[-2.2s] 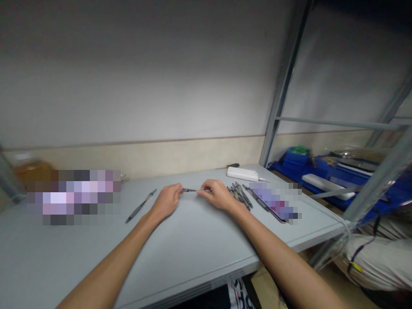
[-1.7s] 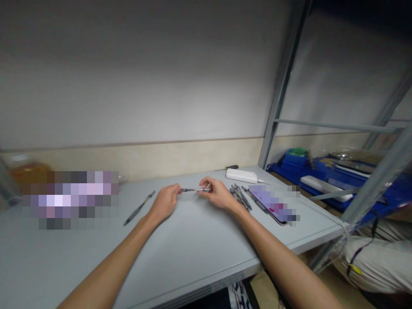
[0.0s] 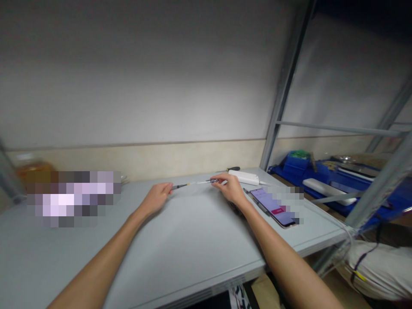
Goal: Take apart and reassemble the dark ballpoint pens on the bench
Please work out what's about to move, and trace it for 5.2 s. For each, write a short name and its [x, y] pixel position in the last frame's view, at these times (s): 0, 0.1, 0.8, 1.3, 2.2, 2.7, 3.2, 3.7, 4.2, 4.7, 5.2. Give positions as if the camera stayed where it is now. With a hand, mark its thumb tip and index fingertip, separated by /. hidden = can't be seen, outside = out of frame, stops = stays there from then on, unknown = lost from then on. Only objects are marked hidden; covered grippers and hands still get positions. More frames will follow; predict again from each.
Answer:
dark ballpoint pen: [187, 185] [187, 185] [187, 186] [192, 190] [193, 188] [192, 191] [192, 192] [191, 193] [190, 191] [192, 191] [195, 189]
left hand: [173, 184]/[169, 195] [174, 184]/[169, 196] [174, 185]/[170, 196] [181, 189]/[176, 200] [181, 188]/[180, 196] [181, 189]/[180, 198] [182, 190]/[180, 199] [181, 191]/[179, 201] [180, 189]/[178, 199] [183, 190]/[179, 201] [182, 188]/[184, 191]
right hand: [213, 183]/[210, 179] [213, 184]/[209, 180] [213, 184]/[210, 180] [206, 190]/[203, 185] [204, 189]/[205, 193] [204, 190]/[204, 195] [204, 191]/[202, 192] [202, 193]/[201, 195] [202, 194]/[199, 188] [200, 191]/[200, 190] [203, 183]/[210, 194]

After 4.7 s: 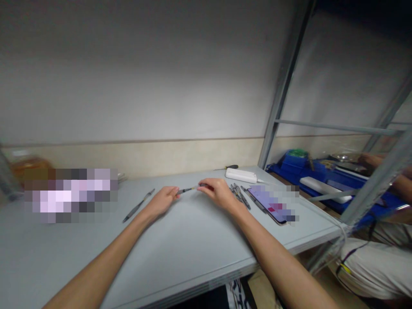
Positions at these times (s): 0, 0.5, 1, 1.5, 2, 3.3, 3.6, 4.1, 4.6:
dark ballpoint pen: [190, 189] [192, 186] [195, 184] [194, 184] [197, 182] [226, 190] [225, 190] [225, 189] [223, 185]
left hand: [180, 187]/[177, 198] [179, 186]/[181, 188] [183, 186]/[185, 187] [180, 185]/[182, 185] [188, 191]/[191, 188] [189, 203]/[190, 208] stops
right hand: [198, 189]/[197, 188] [201, 181]/[207, 192] [206, 176]/[209, 188] [204, 179]/[205, 189] [210, 173]/[209, 181] [228, 164]/[231, 176] [228, 165]/[231, 176] [230, 162]/[228, 172] [224, 166]/[218, 167]

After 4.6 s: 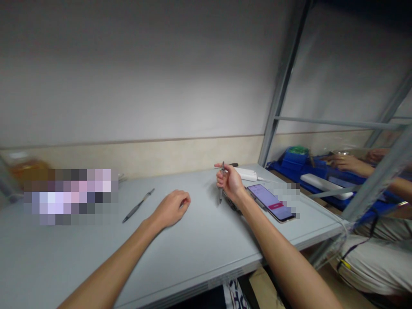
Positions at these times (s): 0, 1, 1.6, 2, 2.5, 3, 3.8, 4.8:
dark ballpoint pen: [138, 206] [138, 206] [136, 207] [160, 200] [190, 191] [191, 188] [194, 196] [194, 194]
left hand: [188, 202]/[189, 206] [185, 202]/[187, 206] [157, 196]/[162, 193] [167, 200]/[179, 193] [185, 194]/[187, 193] [182, 186]/[183, 188] [190, 197]/[189, 197] [191, 194]/[190, 202]
right hand: [223, 164]/[217, 165] [218, 190]/[220, 184] [211, 190]/[213, 180] [209, 190]/[208, 181] [200, 188]/[199, 189] [199, 189]/[201, 187] [197, 197]/[202, 200] [200, 189]/[206, 192]

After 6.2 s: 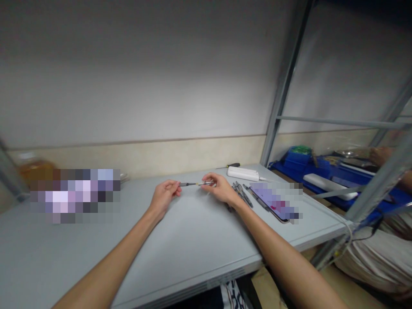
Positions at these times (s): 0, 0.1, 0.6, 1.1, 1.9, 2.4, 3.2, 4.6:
dark ballpoint pen: [188, 185] [187, 184] [186, 184] [184, 186] [177, 184] [180, 185] [177, 184] [185, 196]
clear pen barrel with clip: [206, 184] [205, 183] [206, 179] [205, 179] [210, 174] [208, 175] [210, 174] [219, 170]
left hand: [181, 183]/[180, 186] [181, 183]/[180, 186] [181, 181]/[178, 185] [180, 179]/[177, 189] [171, 179]/[170, 190] [172, 179]/[171, 191] [170, 179]/[169, 191] [175, 209]/[176, 206]
right hand: [201, 185]/[202, 183] [203, 181]/[204, 186] [204, 182]/[204, 178] [205, 182]/[204, 179] [213, 172]/[212, 170] [210, 174]/[210, 171] [213, 172]/[213, 170] [220, 169]/[221, 168]

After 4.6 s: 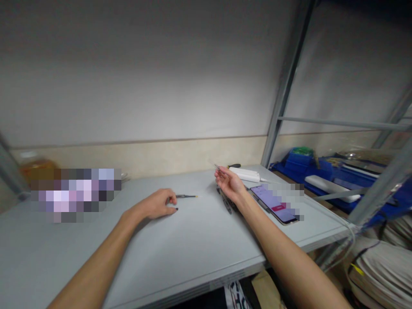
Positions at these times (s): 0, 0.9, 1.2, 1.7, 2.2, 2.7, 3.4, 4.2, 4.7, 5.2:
dark ballpoint pen: [184, 197] [184, 197] [184, 197] [184, 197] [184, 197] [184, 197] [184, 197] [184, 197] [184, 197] [180, 187]
clear pen barrel with clip: [220, 170] [208, 178] [204, 180] [193, 189] [195, 197] [192, 195] [191, 194] [195, 188] [207, 182] [212, 185]
small black pen plunger: [176, 209] [184, 181] [185, 179] [187, 180] hidden hidden hidden hidden hidden hidden
left hand: [175, 209]/[176, 206] [186, 186]/[188, 182] [186, 181]/[182, 180] [187, 182]/[188, 178] [192, 187]/[191, 181] [190, 186]/[190, 183] [190, 185]/[189, 182] [190, 187]/[187, 174] [180, 199]/[185, 197] [173, 189]/[177, 190]
right hand: [220, 169]/[222, 168] [208, 178]/[209, 177] [205, 182]/[207, 179] [198, 196]/[198, 189] [196, 200]/[194, 193] [194, 197]/[197, 191] [195, 197]/[194, 181] [194, 194]/[196, 191] [204, 184]/[205, 183] [214, 187]/[211, 186]

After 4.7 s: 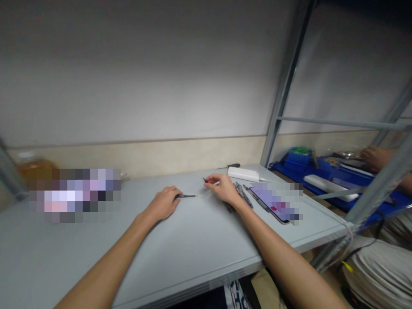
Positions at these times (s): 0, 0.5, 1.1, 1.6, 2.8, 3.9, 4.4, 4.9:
dark ballpoint pen: [184, 197] [179, 187] [180, 186] [184, 189] [188, 186] stops
left hand: [180, 199]/[184, 197] [173, 189]/[176, 190] [174, 187]/[177, 188] [178, 190]/[181, 191] [182, 189]/[190, 187] stops
right hand: [204, 184]/[204, 183] [214, 187]/[210, 186] [214, 187]/[212, 185] [210, 190]/[207, 188] [200, 188]/[198, 183] [201, 185]/[203, 189] stops

